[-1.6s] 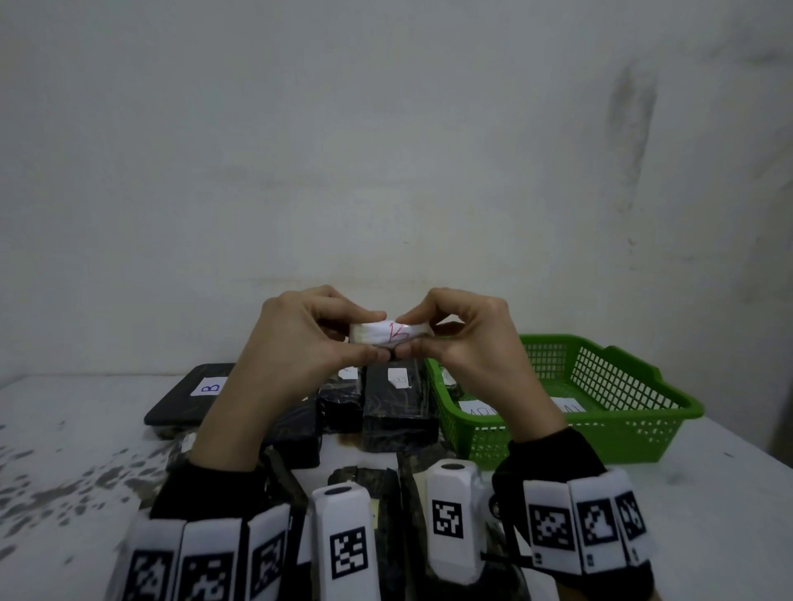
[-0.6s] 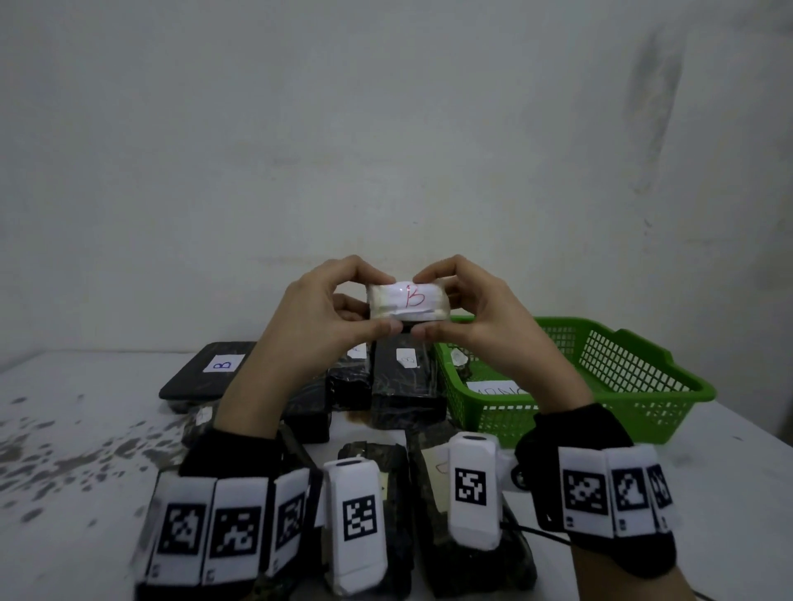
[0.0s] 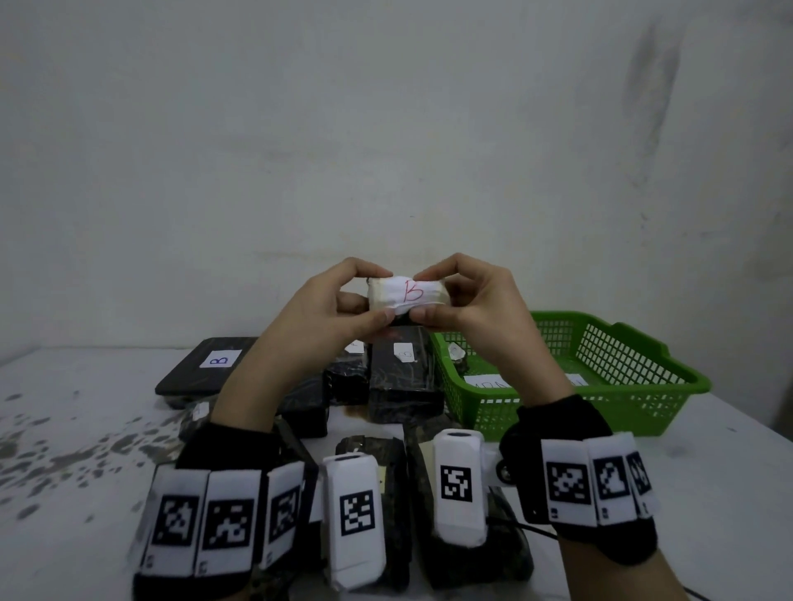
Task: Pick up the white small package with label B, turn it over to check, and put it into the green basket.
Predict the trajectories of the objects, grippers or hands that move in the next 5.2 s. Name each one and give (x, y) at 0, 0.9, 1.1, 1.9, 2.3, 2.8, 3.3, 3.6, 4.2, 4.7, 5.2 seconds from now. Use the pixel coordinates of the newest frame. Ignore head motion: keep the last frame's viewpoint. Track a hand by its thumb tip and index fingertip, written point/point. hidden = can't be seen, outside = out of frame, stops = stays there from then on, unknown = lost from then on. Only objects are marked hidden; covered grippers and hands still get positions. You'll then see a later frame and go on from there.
small white package with red B label: (408, 296) (420, 280) (407, 283) (397, 304) (391, 301) (393, 298) (399, 286) (398, 301) (384, 284) (388, 294) (395, 297)
left hand: (394, 314)/(396, 281) (411, 314)/(412, 270) (416, 316)/(405, 271) (392, 289)/(388, 305) (373, 289)/(386, 289) (372, 274)/(381, 279) (366, 258)/(378, 263) (390, 284)/(382, 293) (364, 267)/(359, 274) (403, 300)/(408, 261) (380, 287)/(369, 243)
right hand: (409, 316)/(419, 287) (415, 275)/(396, 286) (421, 270)/(381, 286) (409, 298)/(403, 292) (398, 277)/(387, 280) (395, 278)/(397, 255) (392, 284)/(387, 293) (404, 284)/(403, 304) (377, 316)/(389, 252) (382, 303)/(380, 299) (403, 317)/(391, 265)

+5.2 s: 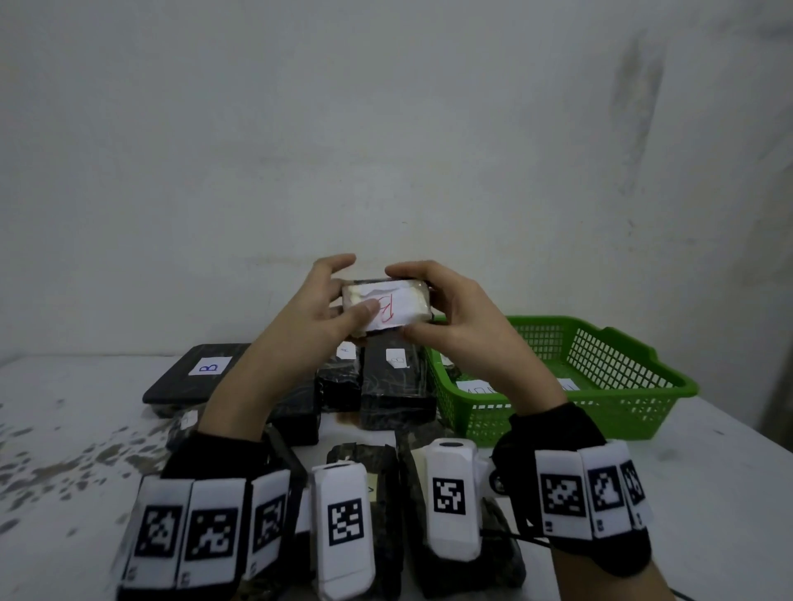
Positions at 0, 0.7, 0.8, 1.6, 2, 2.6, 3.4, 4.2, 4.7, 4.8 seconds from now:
small white package with red B label: (387, 304) (418, 288) (401, 286) (386, 299) (387, 300) (386, 293) (407, 291) (405, 296) (410, 308) (417, 296)
left hand: (372, 294)/(360, 250) (399, 304)/(378, 263) (403, 309)/(397, 274) (392, 318)/(381, 291) (375, 294)/(376, 260) (371, 288)/(393, 287) (406, 301)/(417, 279) (398, 316)/(401, 270) (407, 337)/(400, 289) (394, 310)/(387, 259)
right hand: (394, 324)/(382, 272) (408, 307)/(403, 295) (396, 298)/(388, 296) (396, 305)/(415, 299) (397, 307)/(396, 289) (401, 290)/(388, 281) (421, 294)/(421, 259) (424, 283)/(430, 275) (424, 290)/(421, 285) (433, 286)/(439, 275)

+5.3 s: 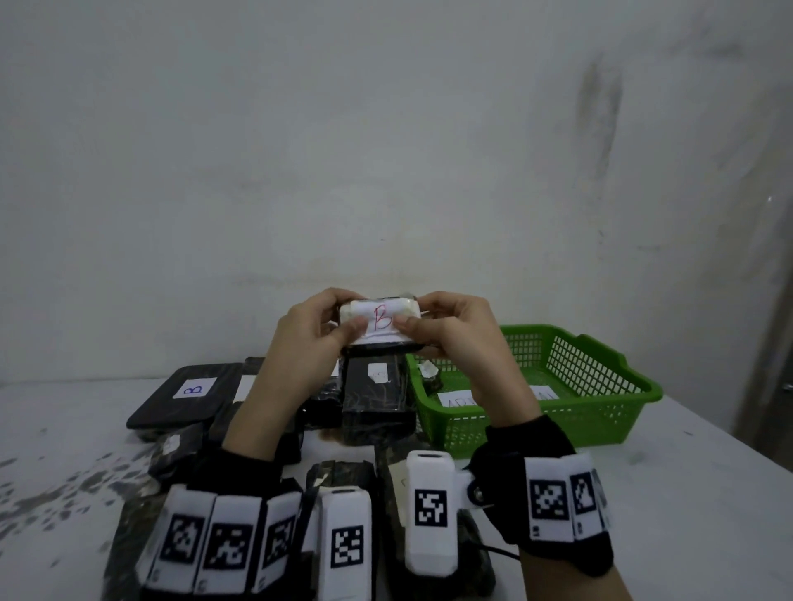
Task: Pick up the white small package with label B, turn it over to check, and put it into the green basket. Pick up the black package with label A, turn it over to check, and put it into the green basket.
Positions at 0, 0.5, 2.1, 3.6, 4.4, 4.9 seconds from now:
small white package with red B label: (380, 323) (447, 314) (450, 367) hidden hidden hidden
black package with label A: (343, 478) (343, 478) hidden (313, 433) (340, 352) (343, 341)
left hand: (362, 317)/(370, 304) (431, 292)/(421, 293) (399, 297)/(388, 320) (308, 395)/(294, 418) (332, 357)/(321, 338) (317, 328)/(320, 322)
right hand: (399, 320)/(398, 316) (457, 302)/(462, 315) (450, 335)/(456, 334) (351, 433)/(355, 398) (366, 341)/(366, 328) (395, 311)/(386, 309)

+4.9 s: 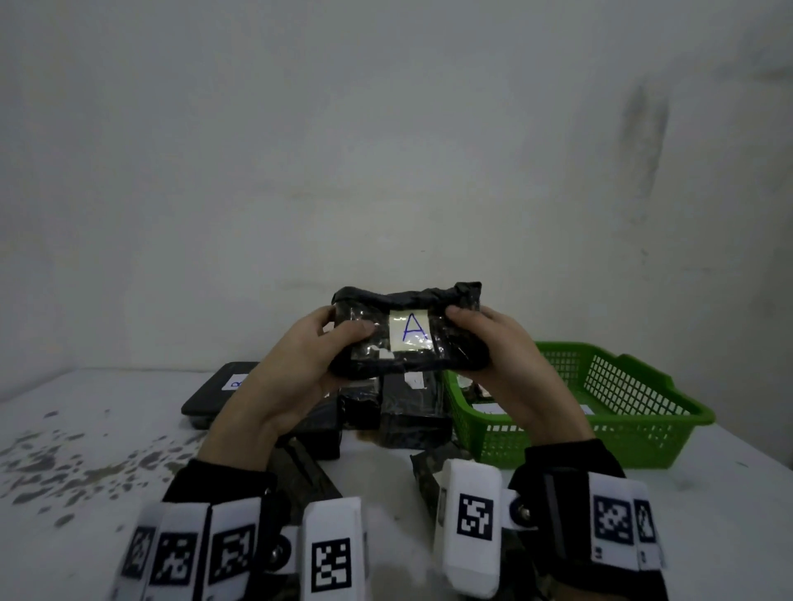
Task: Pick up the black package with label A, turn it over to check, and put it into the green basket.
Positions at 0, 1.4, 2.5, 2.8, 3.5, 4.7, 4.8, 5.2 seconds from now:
black package with label A: (408, 330) (395, 338) (398, 336) (407, 324) (399, 329) (393, 343) (395, 343) (403, 333)
left hand: (374, 323)/(377, 318) (357, 318)/(365, 325) (363, 331)/(372, 317) (378, 314)/(377, 304) (379, 311)/(359, 299) (374, 340)/(365, 315) (381, 345)/(367, 317) (386, 310)/(377, 299)
right hand: (446, 311)/(437, 310) (440, 317)/(427, 328) (434, 341)/(431, 302) (439, 326)/(431, 304) (426, 314)/(431, 282) (417, 347)/(427, 301) (422, 348)/(430, 302) (424, 303)/(430, 285)

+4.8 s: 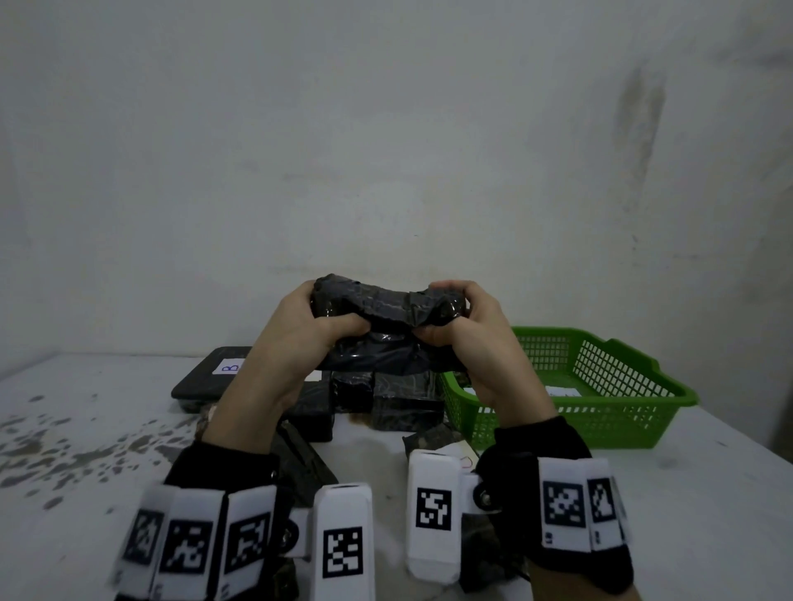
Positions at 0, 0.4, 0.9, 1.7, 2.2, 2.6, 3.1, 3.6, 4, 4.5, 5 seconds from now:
black package with label A: (389, 325) (398, 314) (394, 318) (400, 307) (398, 304) (400, 298) (400, 301) (402, 305) (408, 306) (389, 295) (395, 296)
left hand: (375, 326)/(361, 298) (381, 289)/(371, 280) (384, 303)/(366, 279) (384, 273)/(376, 273) (377, 300)/(370, 279) (388, 296)/(366, 273) (375, 313)/(356, 248) (379, 322)/(354, 267) (386, 315)/(356, 276) (405, 309)/(347, 255) (384, 300)/(393, 276)
right hand: (416, 329)/(424, 284) (419, 283)/(424, 266) (414, 305)/(412, 290) (434, 281)/(420, 275) (429, 285)/(421, 276) (421, 287)/(430, 276) (421, 308)/(432, 256) (424, 305)/(438, 260) (431, 302)/(442, 268) (379, 293)/(422, 244) (404, 292)/(416, 244)

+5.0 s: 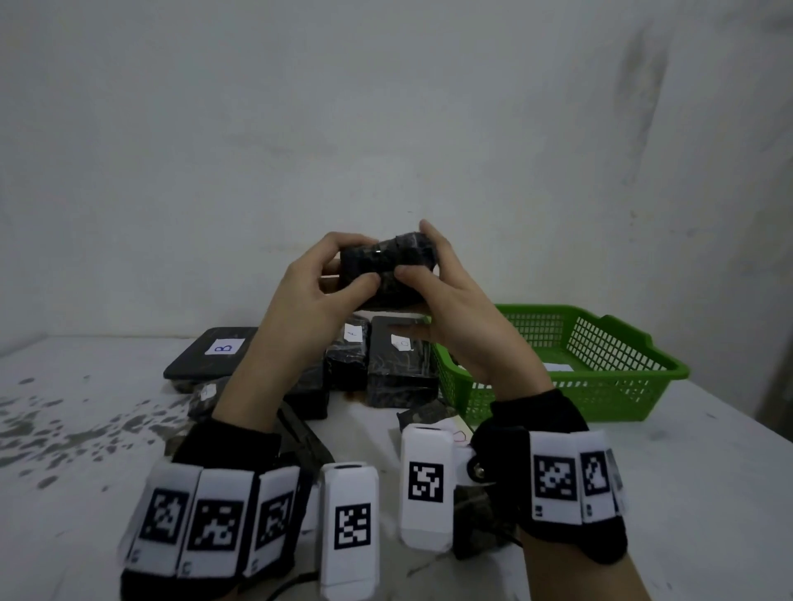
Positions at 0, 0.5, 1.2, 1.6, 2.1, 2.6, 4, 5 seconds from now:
black package with label A: (387, 270) (372, 260) (375, 261) (415, 282) (376, 308) (376, 304) (403, 296) (385, 297)
left hand: (375, 273)/(383, 248) (360, 286)/(366, 260) (350, 317)/(366, 294) (367, 323)/(391, 293) (390, 281)/(385, 250) (366, 272)/(372, 253) (395, 288)/(359, 247) (362, 288)/(343, 249)
right hand: (396, 266)/(408, 216) (385, 282)/(394, 259) (395, 278)/(394, 252) (426, 275)/(447, 225) (377, 282)/(372, 226) (378, 270)/(366, 234) (443, 259)/(423, 252) (408, 284)/(410, 285)

